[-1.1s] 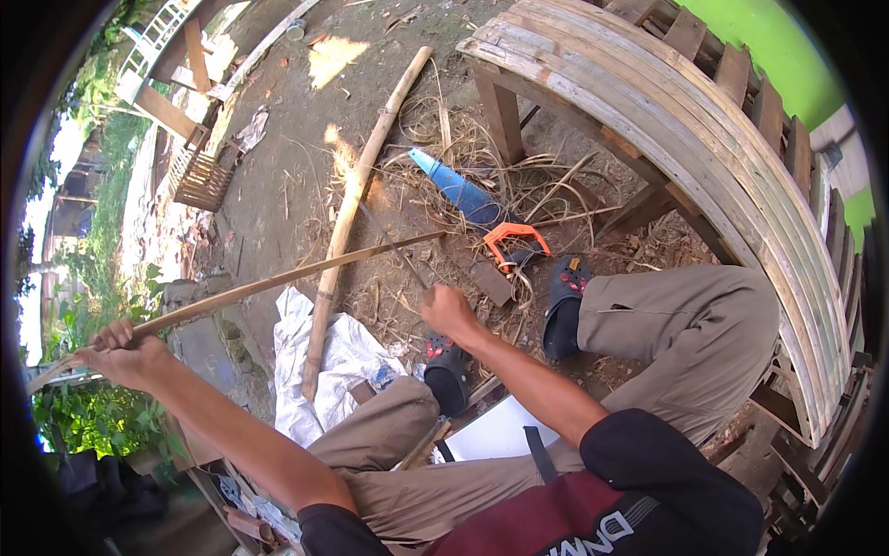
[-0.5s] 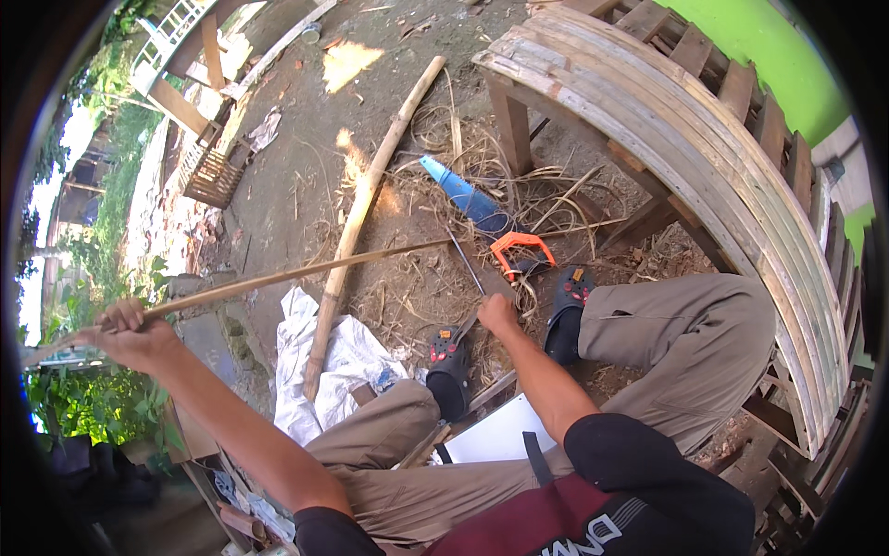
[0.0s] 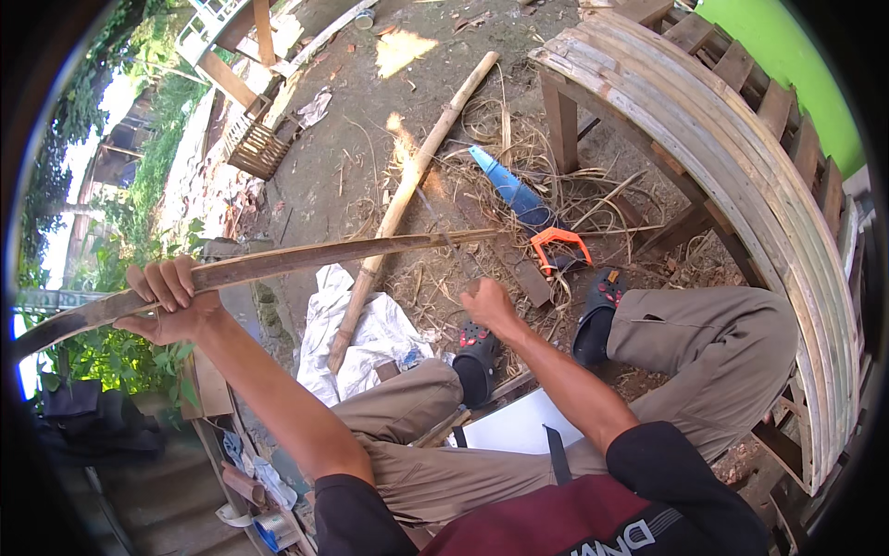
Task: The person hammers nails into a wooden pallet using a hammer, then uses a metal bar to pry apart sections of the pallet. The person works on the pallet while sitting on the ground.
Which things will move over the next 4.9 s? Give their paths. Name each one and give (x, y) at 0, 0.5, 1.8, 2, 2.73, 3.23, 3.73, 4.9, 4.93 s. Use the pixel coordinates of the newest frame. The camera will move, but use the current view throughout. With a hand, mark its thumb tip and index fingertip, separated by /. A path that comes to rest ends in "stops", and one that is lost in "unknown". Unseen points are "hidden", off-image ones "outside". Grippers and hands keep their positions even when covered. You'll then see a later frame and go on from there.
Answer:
long bamboo strip: (278, 260) (267, 269) (277, 265) (282, 264) (286, 279) (281, 275) (303, 259) (245, 284) (239, 283)
long metal knife: (460, 260) (340, 252) (426, 234) (351, 272) (367, 237) (426, 233) (439, 241) (287, 266) (300, 261)
left hand: (112, 331)/(144, 296) (108, 345)/(150, 305) (96, 336)/(146, 301) (96, 337)/(146, 302) (114, 362)/(152, 337) (116, 353)/(151, 325) (111, 335)/(147, 306) (114, 340)/(159, 304) (113, 342)/(160, 305)
right hand: (465, 295)/(475, 300) (395, 325)/(409, 319) (458, 281)/(463, 282) (436, 299)/(439, 294) (422, 299)/(434, 294) (464, 283)/(472, 280) (480, 291)/(484, 286) (377, 327)/(392, 322) (378, 328)/(392, 323)

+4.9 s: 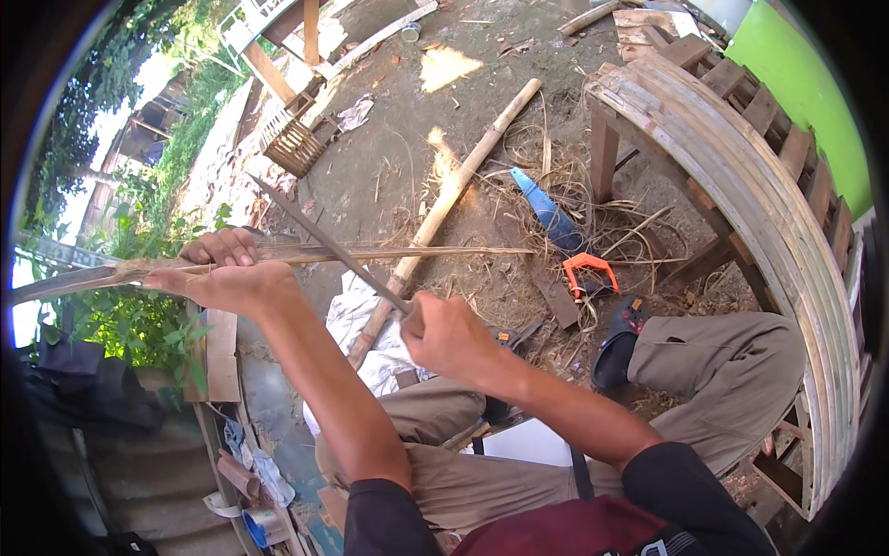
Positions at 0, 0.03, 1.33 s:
long bamboo strip: (299, 253) (293, 250) (267, 256)
long metal knife: (333, 247) (349, 244) (521, 213)
left hand: (140, 285)/(199, 257) (139, 287)/(199, 259) (147, 335)/(184, 309)
right hand: (419, 319)/(433, 317) (420, 320)/(433, 317) (512, 262)/(517, 284)

